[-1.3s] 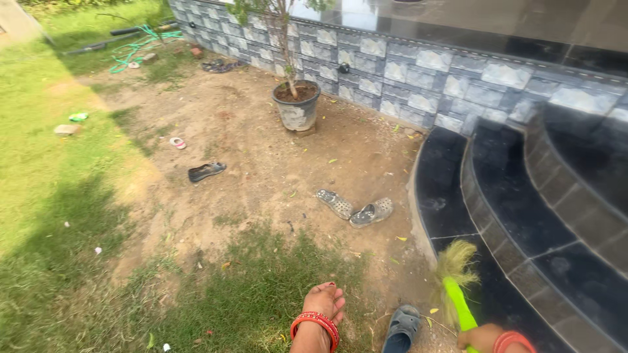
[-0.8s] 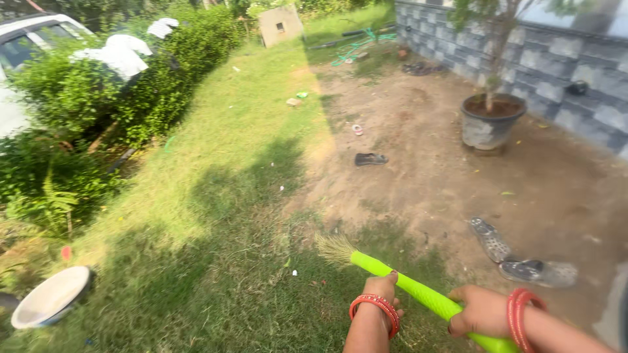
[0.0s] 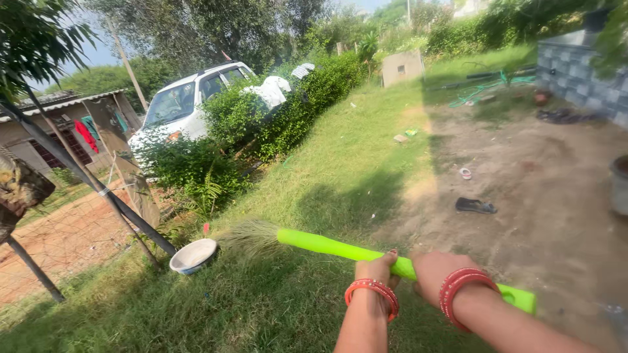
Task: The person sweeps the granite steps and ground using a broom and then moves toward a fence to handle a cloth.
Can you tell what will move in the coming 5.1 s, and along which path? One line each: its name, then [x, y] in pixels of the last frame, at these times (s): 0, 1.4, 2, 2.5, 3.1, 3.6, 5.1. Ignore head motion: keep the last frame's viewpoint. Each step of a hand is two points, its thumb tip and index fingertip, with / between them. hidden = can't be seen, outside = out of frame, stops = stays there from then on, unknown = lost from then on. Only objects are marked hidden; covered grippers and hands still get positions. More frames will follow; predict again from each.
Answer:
broom with lime green handle: [339, 249] [231, 252] [168, 238] [125, 223] [96, 190] [90, 163] [68, 176]
beige and brown patterned cloth: [18, 191] [18, 191] [18, 191] [18, 191] [18, 191] [18, 191] [47, 154]
left hand: [394, 250]/[390, 253] [190, 272]/[195, 278] [149, 251]/[153, 258] [112, 254]/[97, 243] [118, 212]/[99, 211] [71, 188]/[72, 190] [16, 158]/[14, 159]
right hand: [421, 285]/[424, 269] [258, 239]/[251, 234] [164, 238]/[157, 234] [115, 237]/[104, 233] [81, 168]/[86, 165] [66, 148]/[67, 144] [44, 162]/[54, 154]

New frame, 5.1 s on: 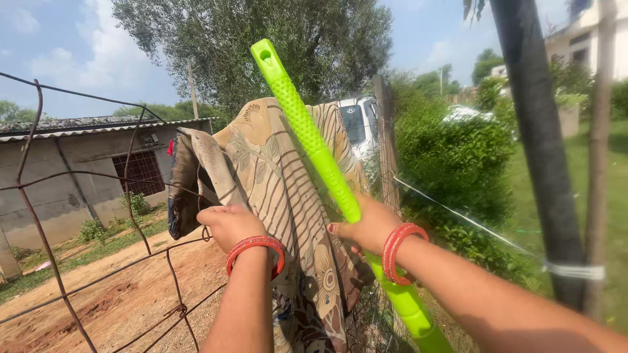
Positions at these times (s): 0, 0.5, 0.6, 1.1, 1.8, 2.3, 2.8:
broom with lime green handle: [392, 279] [398, 291] [396, 285] [319, 240] [330, 180] [606, 102] hidden
beige and brown patterned cloth: [289, 201] [245, 190] [235, 183] [265, 201] [296, 180] [480, 142] outside
left hand: [228, 206]/[221, 206] [221, 204]/[193, 193] [203, 193]/[168, 191] [219, 159]/[181, 172] [277, 78]/[273, 75] [514, 50]/[447, 46] outside
right hand: [327, 230]/[336, 207] [344, 238]/[363, 235] [343, 236]/[362, 236] [256, 201]/[275, 173] [290, 104]/[312, 88] outside outside

